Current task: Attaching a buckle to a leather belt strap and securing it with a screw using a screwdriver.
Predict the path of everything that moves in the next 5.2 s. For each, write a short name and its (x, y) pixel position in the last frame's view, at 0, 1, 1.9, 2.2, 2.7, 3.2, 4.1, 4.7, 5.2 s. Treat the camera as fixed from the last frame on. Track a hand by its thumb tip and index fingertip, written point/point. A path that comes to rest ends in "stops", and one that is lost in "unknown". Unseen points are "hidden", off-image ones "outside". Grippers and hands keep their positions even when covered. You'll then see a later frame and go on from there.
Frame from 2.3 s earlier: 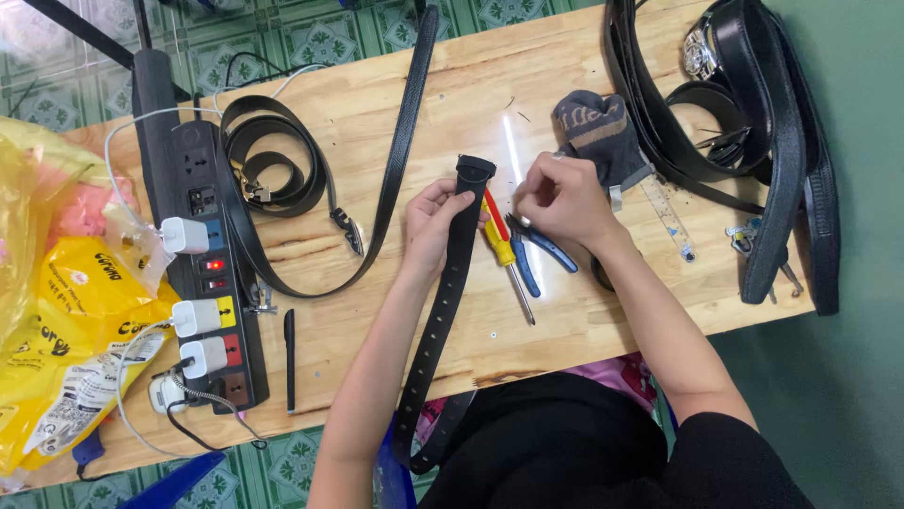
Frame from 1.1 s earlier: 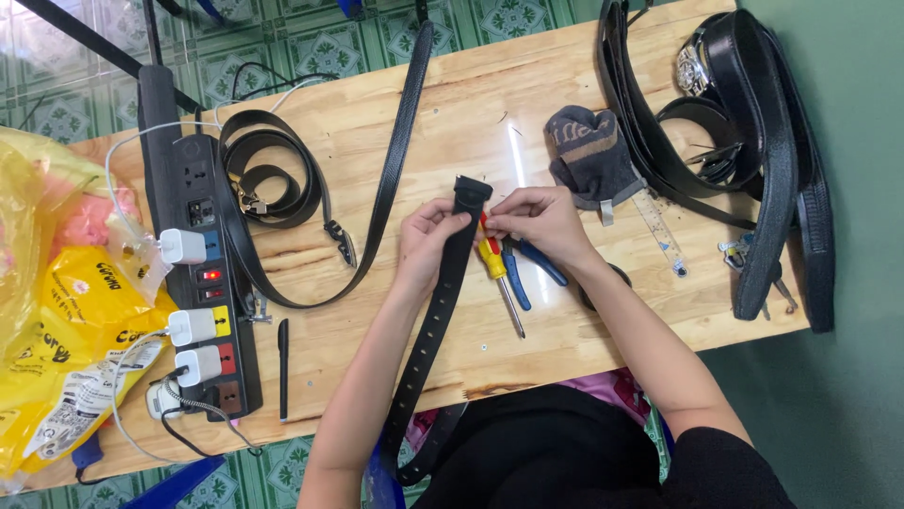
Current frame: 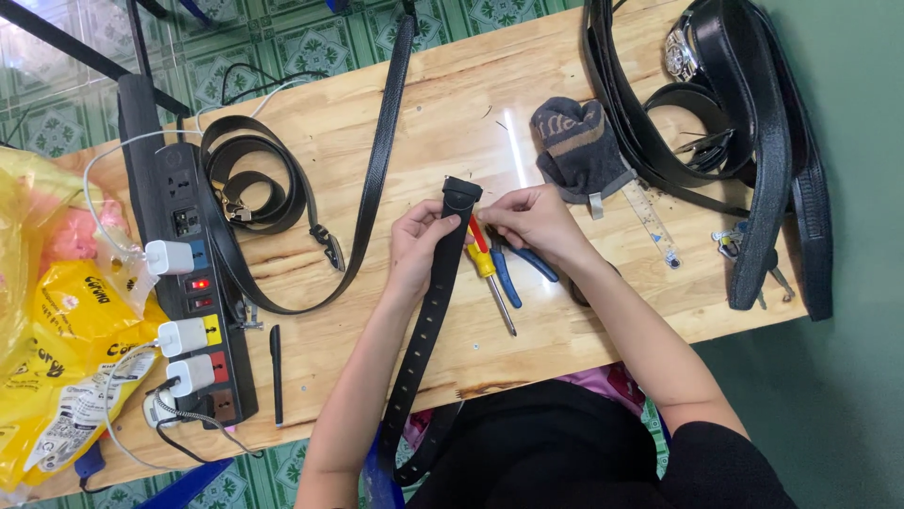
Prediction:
metal buckle with leather tab: (462, 189) (464, 177) (469, 189) (468, 188) (469, 192) (477, 191) (477, 186) (481, 189) (485, 190)
left hand: (462, 218)/(458, 213) (460, 216)/(458, 209) (467, 217)/(465, 210) (467, 218)/(465, 211) (472, 219)/(467, 212) (476, 217)/(475, 212) (474, 213)/(468, 209) (479, 218)/(472, 207) (484, 219)/(477, 208)
right hand: (477, 213)/(483, 214) (502, 213)/(477, 178) (539, 197)/(512, 187) (513, 209)/(495, 193) (484, 215)/(482, 203) (481, 210)/(479, 200) (478, 213)/(481, 193) stops

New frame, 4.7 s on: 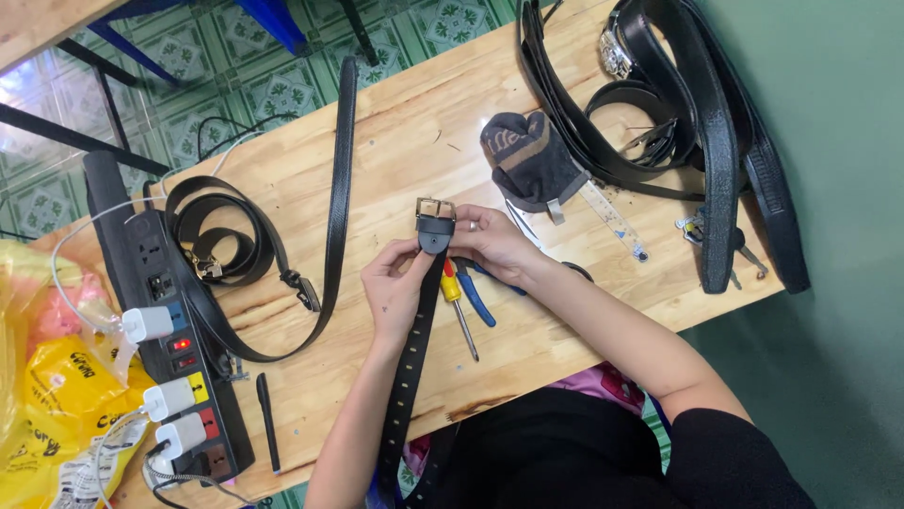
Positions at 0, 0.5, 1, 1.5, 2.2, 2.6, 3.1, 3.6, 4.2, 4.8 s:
black perforated belt strap: (408, 370) (404, 373) (405, 372) (400, 373) (392, 389) (390, 395) (395, 390) (396, 382) stops
metal buckle with leather tab: (435, 216) (437, 217) (433, 212) (428, 208) (418, 217) (414, 222) (416, 217) stops
left hand: (436, 245)/(427, 236) (439, 247)/(430, 238) (434, 244)/(421, 233) (428, 248)/(391, 223) (415, 257)/(373, 235) (407, 265)/(363, 240) (417, 258)/(381, 237) (422, 252)/(394, 224) (419, 248)/(389, 221) (416, 246)/(388, 222)
right hand: (439, 239)/(443, 221) (439, 237)/(437, 218) (444, 230)/(437, 218) (438, 245)/(433, 203) (424, 243)/(429, 208) (424, 251)/(425, 210) (433, 241)/(434, 210) (432, 242)/(431, 213) (421, 246)/(421, 216) (423, 245)/(421, 216)

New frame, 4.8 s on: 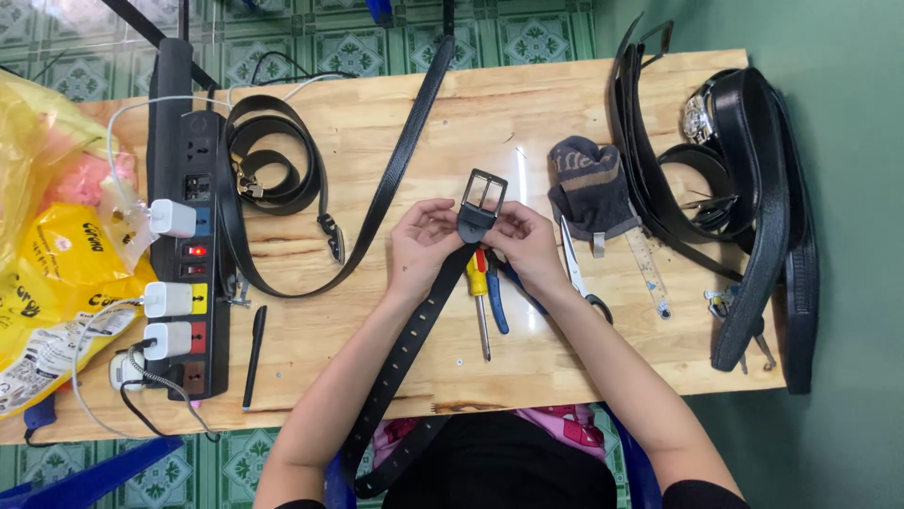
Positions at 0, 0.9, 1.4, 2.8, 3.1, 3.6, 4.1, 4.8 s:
right hand: (475, 233)/(483, 205) (478, 232)/(515, 200) (481, 219)/(484, 207) (494, 217)/(502, 208) (495, 216)/(504, 230) (484, 218)/(482, 210) stops

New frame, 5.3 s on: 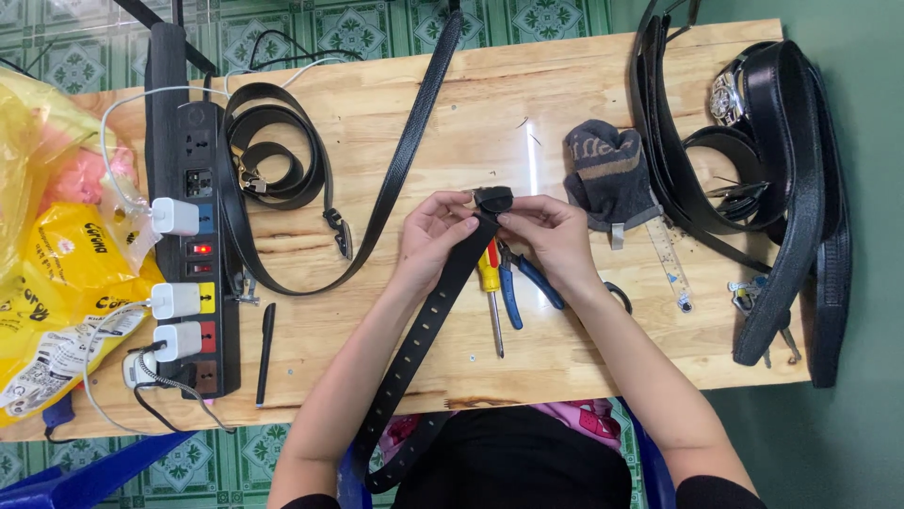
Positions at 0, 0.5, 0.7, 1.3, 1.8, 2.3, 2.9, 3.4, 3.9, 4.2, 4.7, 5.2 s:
right hand: (497, 220)/(505, 205) (491, 226)/(498, 215) (492, 224)/(499, 213) (492, 223)/(503, 209) (499, 220)/(511, 210) (493, 220)/(505, 210) (498, 218)/(528, 222) (485, 224)/(497, 219) (488, 226)/(488, 223) (504, 206)/(499, 207) (479, 221)/(478, 218) (479, 223)/(479, 217)

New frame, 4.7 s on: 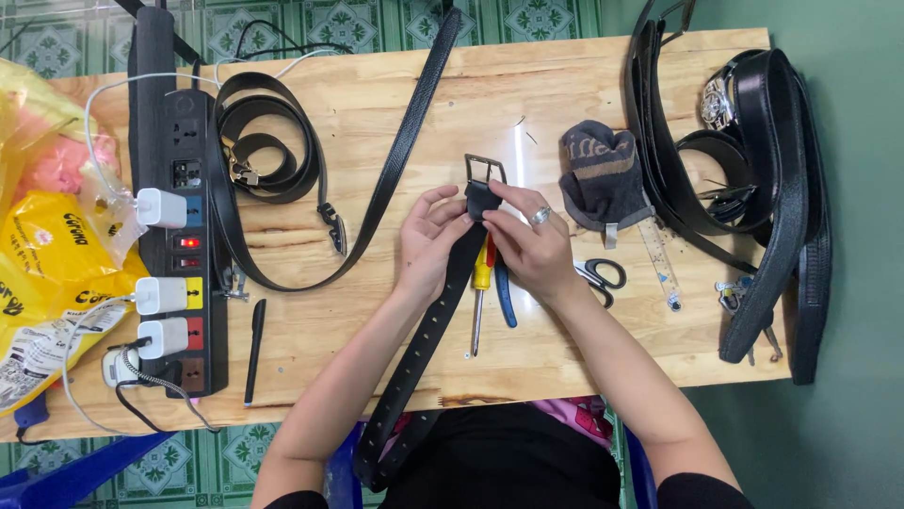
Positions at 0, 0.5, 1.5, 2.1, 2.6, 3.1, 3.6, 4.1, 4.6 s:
black perforated belt strap: (425, 342) (426, 346) (410, 351) (412, 344) (423, 330) (424, 329) (420, 332) (400, 340) (396, 345)
metal buckle with leather tab: (484, 182) (480, 185) (480, 191) (482, 192) (482, 190) (472, 190) (460, 183) (455, 185) (450, 187)
yellow and red screwdriver: (482, 286) (482, 286) (482, 286) (482, 286) (482, 286) (482, 286) (482, 286) (482, 286) (546, 251)
left hand: (472, 218)/(455, 185) (470, 219)/(459, 191) (473, 218)/(456, 195) (465, 218)/(440, 207) (467, 207)/(435, 202) (462, 208)/(435, 188) (450, 201)/(423, 201) (437, 195)/(424, 193) (440, 199)/(428, 196)
right hand: (483, 217)/(483, 214) (483, 219)/(483, 213) (469, 228)/(492, 207) (467, 229)/(498, 185) (495, 223)/(515, 191) (510, 215)/(532, 194) (678, 248)/(676, 246) (477, 305)/(502, 264) (524, 249)/(551, 219)

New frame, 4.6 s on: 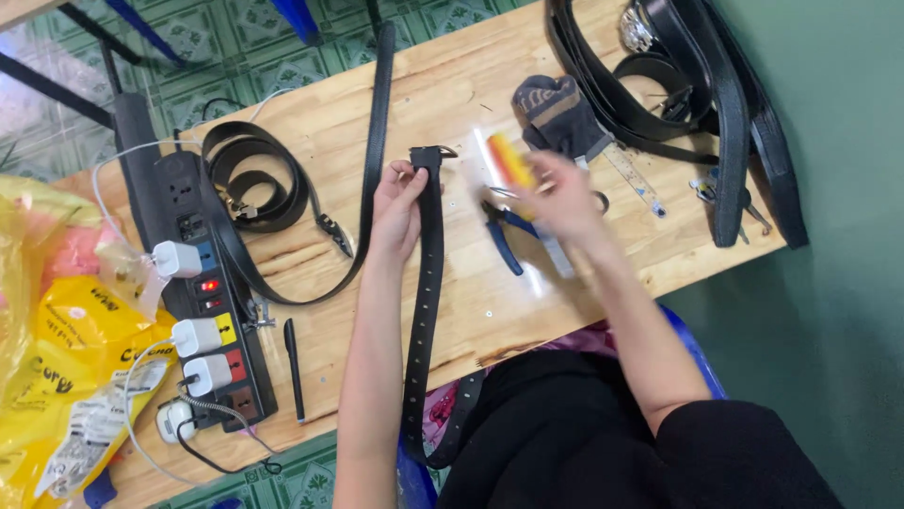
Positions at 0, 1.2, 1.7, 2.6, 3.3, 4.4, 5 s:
metal buckle with leather tab: (429, 156) (442, 162) (459, 168) (455, 164) (455, 164) (456, 159) (467, 157)
yellow and red screwdriver: (530, 187) (714, 178) (679, 146) (541, 132) (540, 136) (564, 142) (557, 155)
left hand: (423, 168)/(412, 170) (439, 177)/(422, 179) (456, 187)/(462, 177) (464, 183)/(459, 173) (453, 176)/(458, 174) (458, 180)/(457, 165) (473, 185)/(464, 169)
right hand: (509, 186)/(524, 153) (714, 170)/(758, 174) (679, 137)/(712, 131) (529, 126)/(549, 103) (532, 127)/(552, 104) (537, 139)/(554, 118) (518, 151)/(538, 131)

